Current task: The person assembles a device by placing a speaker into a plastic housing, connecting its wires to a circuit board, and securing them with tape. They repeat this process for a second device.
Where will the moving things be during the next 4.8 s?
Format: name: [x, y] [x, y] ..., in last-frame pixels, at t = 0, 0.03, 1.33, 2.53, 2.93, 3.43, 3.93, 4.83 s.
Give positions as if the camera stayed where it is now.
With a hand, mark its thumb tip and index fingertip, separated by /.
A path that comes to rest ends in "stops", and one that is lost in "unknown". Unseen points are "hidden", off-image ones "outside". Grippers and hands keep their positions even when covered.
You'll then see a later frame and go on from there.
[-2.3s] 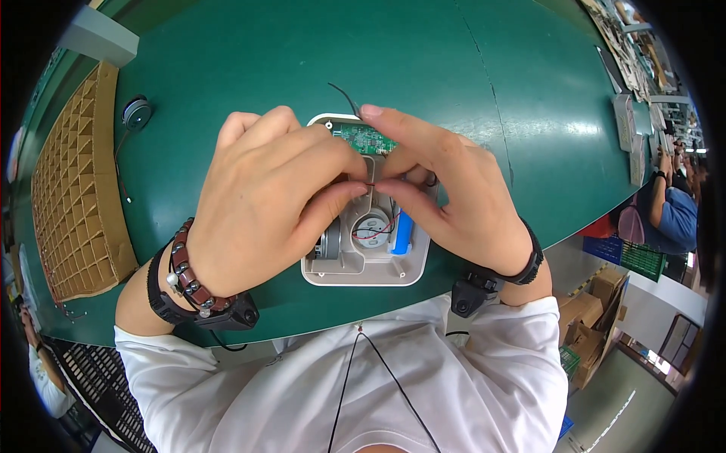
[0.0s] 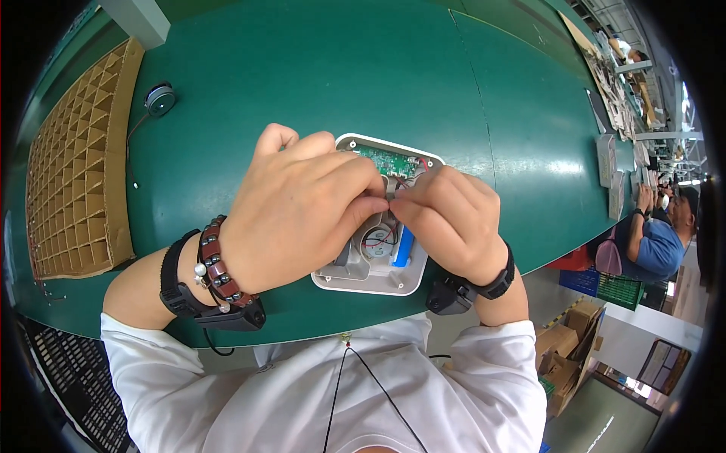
black tape strip: [390, 193] [391, 192] [390, 204] [393, 199] [387, 194] [378, 189] [374, 190] [382, 207]
right hand: [401, 214]/[407, 209] [400, 214]/[406, 209] [385, 210]/[400, 211] [393, 197]/[415, 197] [396, 187]/[404, 185] [380, 196]/[391, 184] [376, 193]/[390, 190] [381, 203]/[406, 203]

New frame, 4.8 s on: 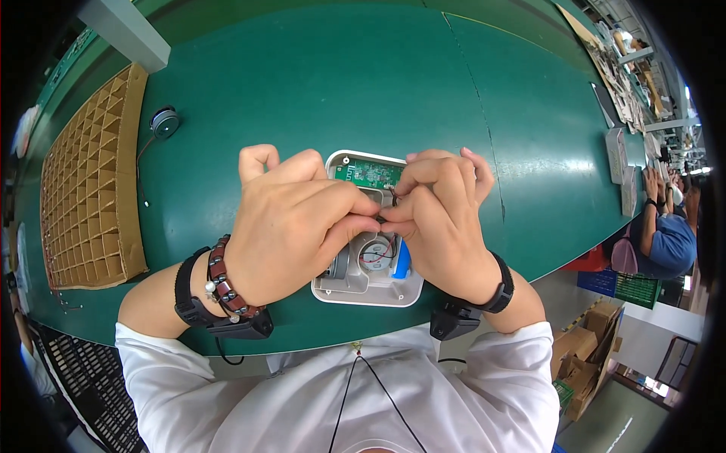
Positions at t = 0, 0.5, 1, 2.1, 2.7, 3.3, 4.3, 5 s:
white plastic housing with electronics: [370, 230] [370, 230] [370, 230] [370, 222] [369, 226] [372, 228] [391, 226] [368, 200]
black tape strip: [380, 219] [377, 218] [381, 220] [376, 202] hidden hidden hidden hidden
left hand: [364, 222]/[355, 220] [363, 216]/[367, 206] [354, 225]/[349, 216] [349, 197]/[353, 194] [349, 204]/[370, 209] [354, 206]/[371, 190] [364, 215]/[366, 206] [379, 337]/[402, 340]
right hand: [380, 215]/[404, 214] [378, 221]/[399, 218] [388, 220]/[406, 225] [393, 207]/[415, 213] [397, 211]/[398, 211] [390, 217]/[393, 206] [403, 204]/[405, 182] [343, 281]/[307, 258]

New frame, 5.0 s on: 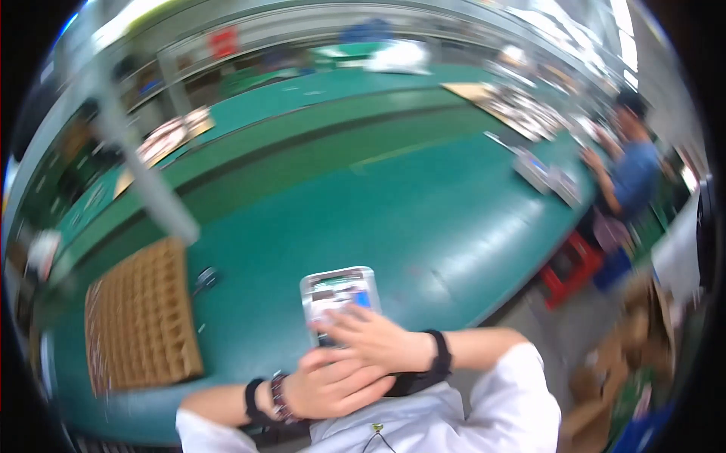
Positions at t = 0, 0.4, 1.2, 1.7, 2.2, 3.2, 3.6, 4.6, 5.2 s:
white plastic housing with electronics: [341, 306] [385, 256] [463, 155] [446, 153] [446, 153] [446, 153] [459, 141] [483, 139] [483, 139]
white plastic housing with electronics: [532, 171] [532, 171] [532, 171] [532, 171] [532, 171] [532, 171] [532, 171] [379, 279] [338, 332]
black tape strip: hidden hidden hidden hidden hidden hidden hidden [389, 310] [363, 295]
left hand: [372, 382]/[386, 378] [390, 342]/[389, 337] [329, 313]/[332, 311] [252, 293]/[255, 293] [230, 295]/[233, 296] [239, 295]/[242, 296] [247, 290]/[249, 291] [317, 287]/[314, 262] [314, 350]/[315, 324]
right hand: [345, 364]/[316, 350] [380, 289]/[375, 269] [449, 175]/[450, 161] [490, 150]/[495, 143] [501, 145]/[500, 140] [466, 151]/[468, 143] [455, 160]/[459, 146] [391, 339]/[381, 318] [366, 299]/[357, 279]

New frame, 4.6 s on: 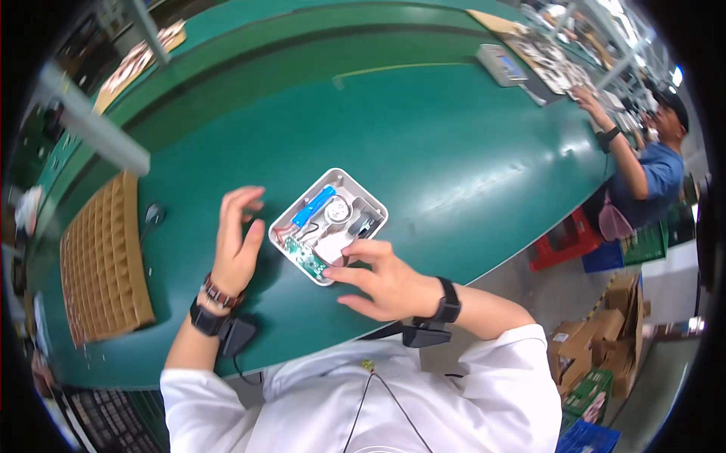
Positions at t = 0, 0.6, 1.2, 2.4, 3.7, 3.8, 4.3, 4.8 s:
white plastic housing with electronics: [329, 225] [267, 294] [297, 305] [282, 295] [289, 292] stops
black tape strip: [344, 259] [308, 244] [304, 249] [276, 251] [286, 282] [287, 281] [289, 276] [292, 275]
left hand: [262, 224]/[259, 192] [254, 301]/[252, 274] [314, 264]/[325, 260] [280, 289]/[274, 283] [275, 285]/[272, 284] [275, 284]/[272, 283] [279, 288]/[273, 287] [282, 288]/[276, 286]
right hand: [344, 292]/[331, 271] [311, 248]/[302, 223] [309, 247]/[299, 233] [300, 280]/[265, 261] [298, 279]/[265, 251] [298, 281]/[265, 255] [310, 278]/[291, 272] [310, 286]/[303, 284]

